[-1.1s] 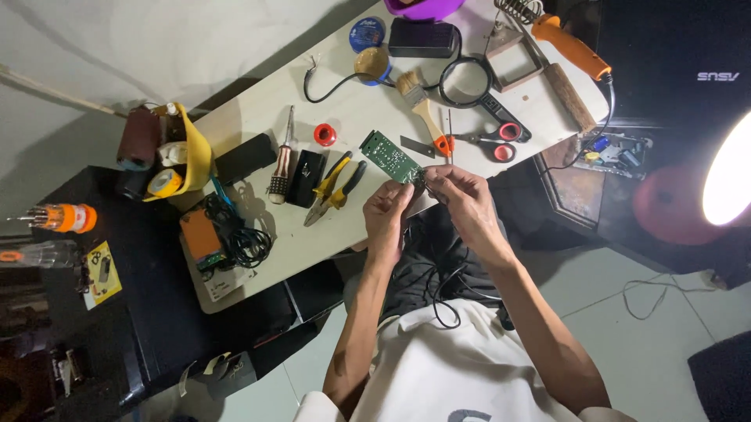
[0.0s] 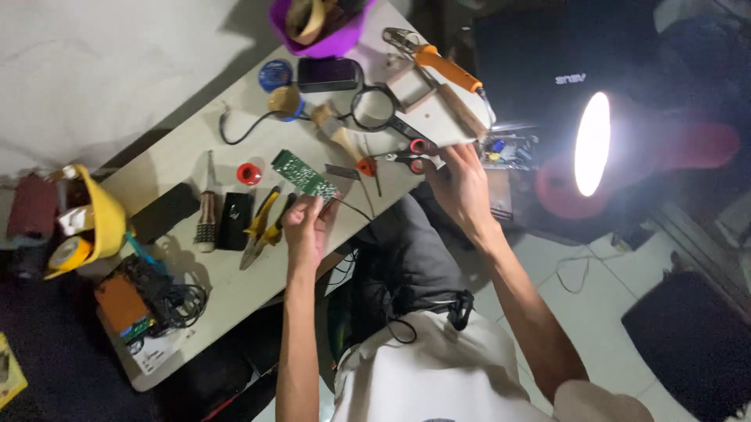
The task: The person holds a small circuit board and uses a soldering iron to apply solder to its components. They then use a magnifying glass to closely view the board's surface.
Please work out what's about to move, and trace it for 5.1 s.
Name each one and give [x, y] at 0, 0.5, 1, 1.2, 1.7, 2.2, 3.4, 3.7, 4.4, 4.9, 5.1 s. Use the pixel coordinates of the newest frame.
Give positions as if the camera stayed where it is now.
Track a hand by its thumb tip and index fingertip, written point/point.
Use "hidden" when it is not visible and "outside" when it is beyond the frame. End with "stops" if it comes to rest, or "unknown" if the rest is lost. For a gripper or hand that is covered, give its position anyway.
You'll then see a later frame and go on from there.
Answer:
black magnifying glass: [384, 115] [370, 101] [344, 199] [336, 214] [331, 221] [330, 221] [332, 223] [331, 224] [373, 132] [380, 129] [380, 129]
right hand: [426, 163]/[429, 153] [387, 119]/[394, 103] [378, 208]/[378, 187] [369, 225]/[369, 203] [366, 229]/[363, 209] [363, 229]/[360, 210] [365, 230]/[361, 212] [366, 231]/[361, 213] [390, 151]/[395, 133] [364, 170]/[368, 163] [324, 208]/[323, 197]

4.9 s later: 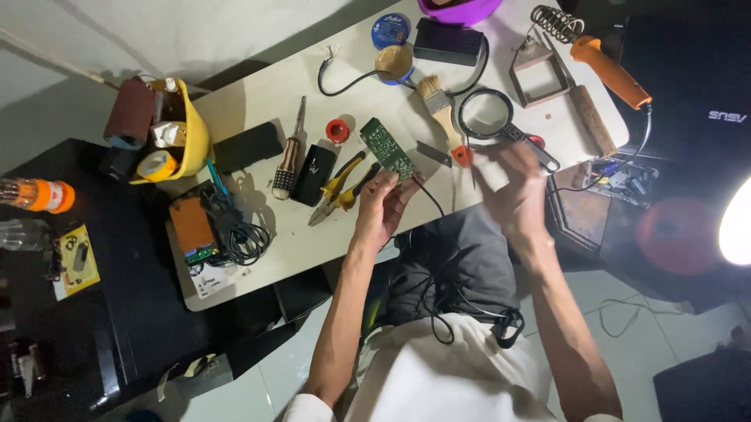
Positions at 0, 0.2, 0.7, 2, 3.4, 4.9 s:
green circuit board with attached black cable: [387, 149] [387, 149] [396, 153] [413, 160] stops
left hand: [397, 175]/[405, 174] [396, 173]/[404, 173] [402, 170]/[414, 169] [429, 190]/[426, 184] [429, 185]/[429, 189] [423, 184]/[418, 195]
right hand: [469, 162]/[476, 156] [416, 191]/[420, 181] [419, 183]/[423, 176] [448, 183]/[447, 174] [451, 194]/[452, 189] [423, 193]/[433, 153]

